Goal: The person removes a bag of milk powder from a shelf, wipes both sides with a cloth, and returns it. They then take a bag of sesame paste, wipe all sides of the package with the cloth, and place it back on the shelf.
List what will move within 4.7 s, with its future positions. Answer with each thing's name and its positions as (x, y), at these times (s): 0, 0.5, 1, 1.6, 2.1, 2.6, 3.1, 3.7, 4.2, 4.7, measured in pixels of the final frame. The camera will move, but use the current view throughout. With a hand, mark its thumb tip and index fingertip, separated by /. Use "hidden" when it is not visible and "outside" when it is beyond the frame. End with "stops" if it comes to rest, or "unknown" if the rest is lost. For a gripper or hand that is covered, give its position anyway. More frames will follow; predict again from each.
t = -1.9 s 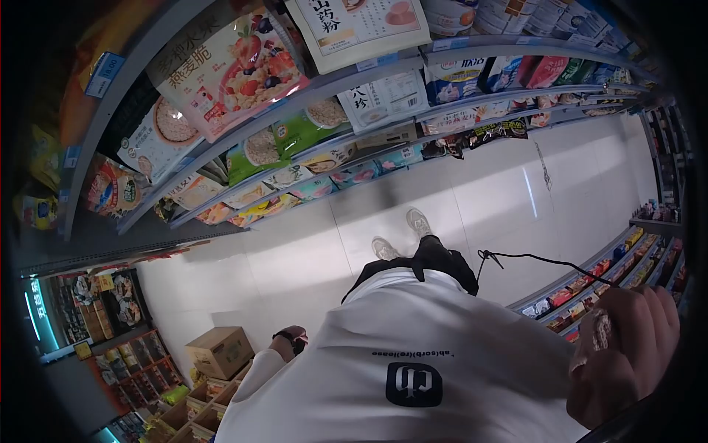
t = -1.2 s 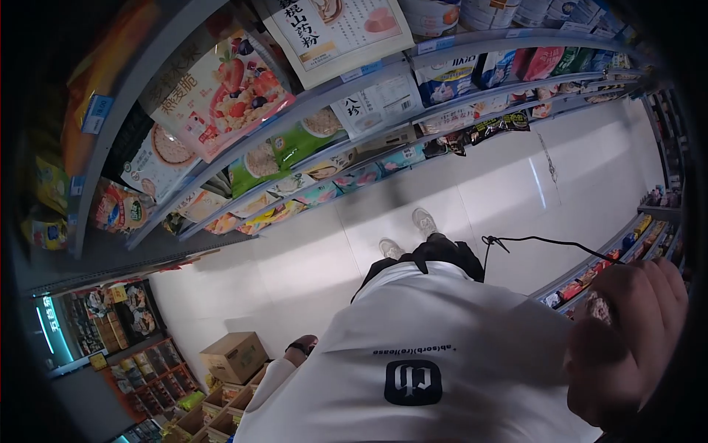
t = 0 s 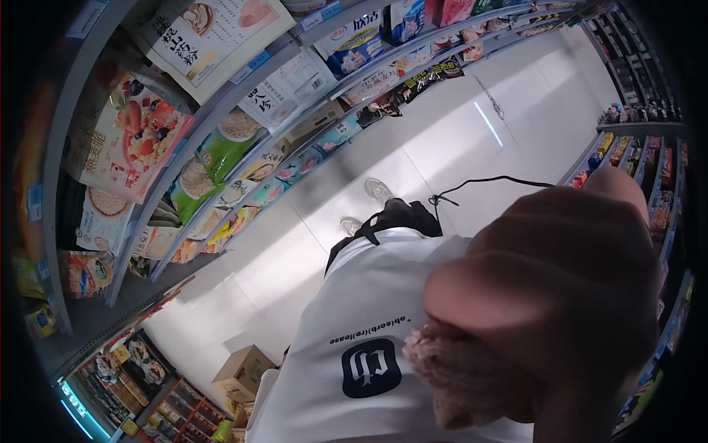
pale pink cloth: (454, 371) (456, 328) (410, 136) (429, 178) (439, 199) (443, 152) hidden hidden hidden outside
left hand: (291, 406)/(290, 406) (299, 385)/(298, 385) (329, 314)/(327, 313) (309, 304)/(317, 307) (304, 299)/(312, 302) (280, 282)/(284, 283) (64, 186)/(56, 181) unknown
right hand: (539, 336)/(542, 327) (474, 311)/(459, 308) (413, 140)/(411, 132) (429, 202)/(430, 194) (436, 205)/(443, 199) (441, 152)/(447, 144) unknown

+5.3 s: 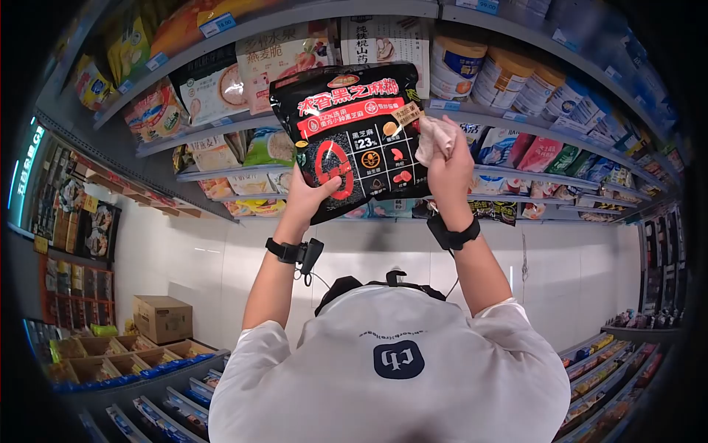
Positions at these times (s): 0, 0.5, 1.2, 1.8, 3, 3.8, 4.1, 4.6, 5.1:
black bag of sesame paste: (352, 137) (315, 155) (327, 164) (364, 168) (373, 181) (371, 178) (369, 170) (374, 172) (362, 170)
pale pink cloth: (436, 137) (333, 215) (369, 236) (408, 219) (439, 186) (447, 202) (438, 219) (408, 242) (434, 237)
left hand: (340, 179)/(321, 155) (302, 199)/(289, 175) (309, 206)/(297, 181) (345, 217)/(331, 188) (356, 233)/(335, 197) (356, 230)/(334, 192) (359, 220)/(338, 189) (357, 217)/(348, 193) (350, 211)/(340, 188)
right hand: (440, 143)/(444, 120) (336, 231)/(314, 222) (376, 239)/(361, 233) (414, 227)/(415, 207) (434, 191)/(445, 169) (444, 212)/(453, 193) (438, 224)/(444, 207) (416, 243)/(408, 237) (435, 234)/(423, 230)

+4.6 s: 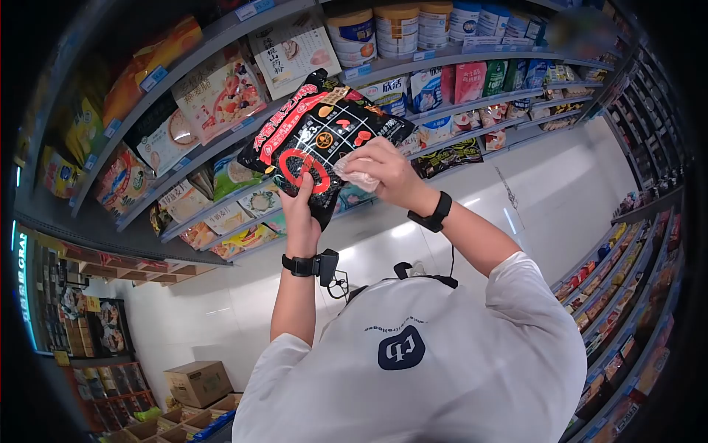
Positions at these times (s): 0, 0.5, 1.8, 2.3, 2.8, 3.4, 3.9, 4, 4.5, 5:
black bag of sesame paste: (311, 135) (300, 138) (283, 117) (313, 120) (342, 178) (327, 174) (319, 165) (321, 161) (316, 158) (317, 156)
pale pink cloth: (357, 173) (381, 164) (370, 130) (380, 93) (368, 129) (360, 169) (366, 154) (356, 195) (352, 144) (373, 129)
left hand: (310, 174)/(298, 161) (302, 171)/(289, 160) (322, 176)/(303, 159) (297, 175)/(257, 148) (320, 190)/(308, 174) (309, 184)/(291, 172) (299, 179)/(289, 168) (296, 178)/(287, 167) (299, 179)/(291, 166) (292, 183)/(284, 170)
right hand: (366, 172)/(353, 166) (382, 163)/(368, 161) (332, 138)/(342, 111) (358, 122)/(361, 80) (366, 154)/(352, 129) (366, 166)/(353, 146) (371, 156)/(363, 136) (360, 193)/(344, 183) (359, 149)/(347, 125) (368, 133)/(370, 120)

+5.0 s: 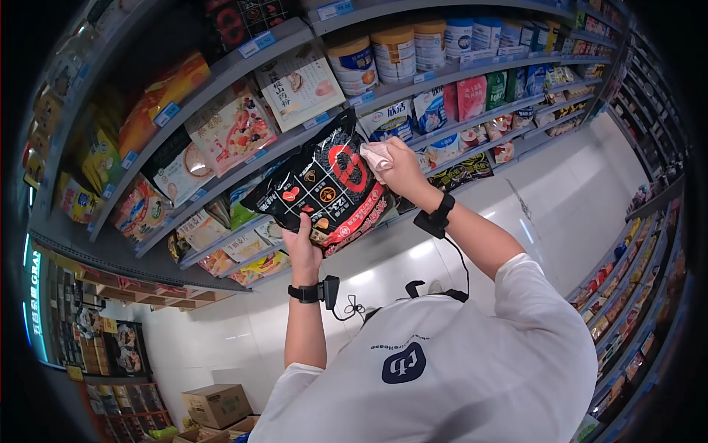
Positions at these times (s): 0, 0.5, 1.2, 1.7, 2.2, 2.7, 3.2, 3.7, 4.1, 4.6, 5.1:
black bag of sesame paste: (325, 186) (331, 189) (329, 195) (338, 198) (344, 198) (339, 199) (331, 189) (332, 181) (340, 198) (355, 205) (362, 205)
pale pink cloth: (376, 156) (389, 145) (358, 185) (373, 133) (341, 164) (366, 143) (405, 159) (410, 157) (372, 155) (363, 168) (369, 163)
left hand: (303, 212)/(295, 200) (300, 213)/(290, 198) (294, 199)/(293, 192) (303, 202)/(301, 196) (311, 198)/(310, 191) (305, 198)/(305, 191) (289, 202)/(292, 191) (279, 202)/(294, 189) (327, 225)/(332, 224) (337, 189)/(333, 181) (333, 192)/(326, 186)
right hand: (372, 161)/(373, 148) (377, 141)/(381, 133) (357, 184)/(349, 172) (375, 139)/(371, 119) (348, 164)/(338, 146) (370, 144)/(364, 129) (397, 152)/(397, 146) (401, 161)/(400, 155) (371, 150)/(360, 142) (369, 164)/(354, 161) (376, 159)/(359, 155)

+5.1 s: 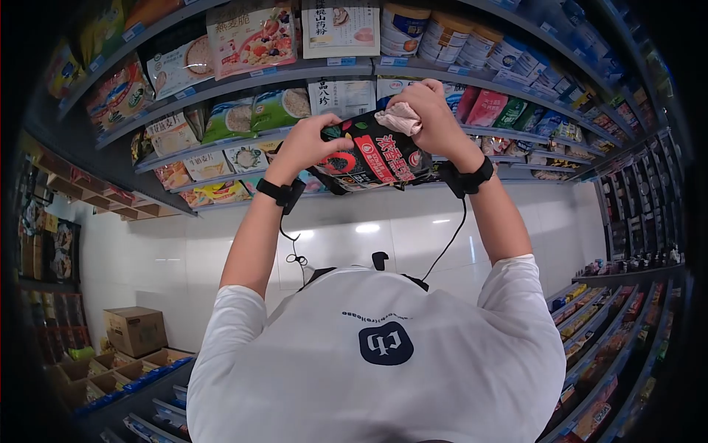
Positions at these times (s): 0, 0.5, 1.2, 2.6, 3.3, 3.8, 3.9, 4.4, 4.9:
black bag of sesame paste: (371, 155) (383, 156) (370, 127) (377, 141) (367, 149) (364, 165) (362, 161) (361, 147) (349, 149)
pale pink cloth: (399, 117) (388, 105) (388, 128) (416, 94) (391, 107) (349, 119) (383, 104) (362, 147) (414, 129)
left hand: (343, 131)/(337, 124) (364, 173)/(358, 149) (356, 160)/(348, 147) (338, 178)/(333, 169) (346, 122)/(349, 121) (349, 138)/(346, 139) (345, 136)/(343, 137) (336, 122)/(341, 117) (311, 126)/(314, 120)
right hand: (406, 116)/(394, 105) (398, 112)/(382, 99) (389, 134)/(387, 111) (407, 99)/(405, 83) (392, 118)/(389, 95) (352, 123)/(351, 107) (385, 109)/(389, 92) (367, 154)/(364, 133) (409, 125)/(405, 118)

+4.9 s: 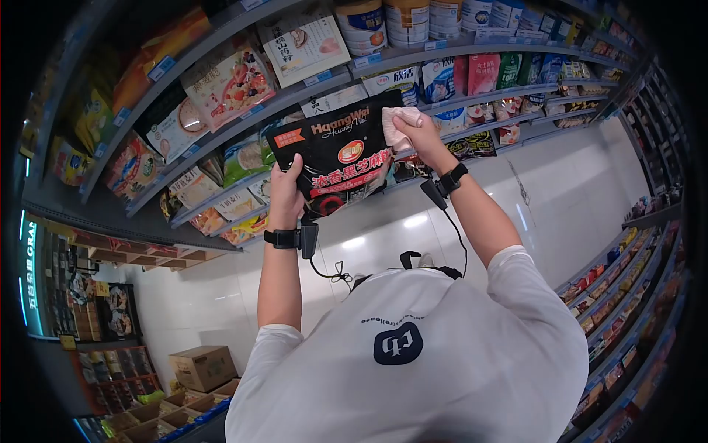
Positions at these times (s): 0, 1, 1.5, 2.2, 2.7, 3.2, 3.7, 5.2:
black bag of sesame paste: (341, 164) (347, 177) (324, 179) (317, 165) (306, 142) (308, 129) (315, 129) (322, 125)
pale pink cloth: (399, 124) (372, 134) (344, 140) (362, 111) (354, 135) (361, 115) (371, 100) (340, 124)
left hand: (298, 154)/(300, 147) (325, 135)/(325, 139) (319, 139)/(314, 137) (304, 127)/(300, 123) (273, 100)/(271, 96) (309, 168)/(281, 151) (302, 160)/(297, 147) (316, 163)/(307, 151)
right hand: (392, 121)/(388, 116) (365, 138)/(364, 126) (344, 143)/(340, 125) (353, 109)/(361, 97) (346, 136)/(348, 124) (353, 110)/(356, 99) (366, 90)/(366, 84) (341, 130)/(328, 109)

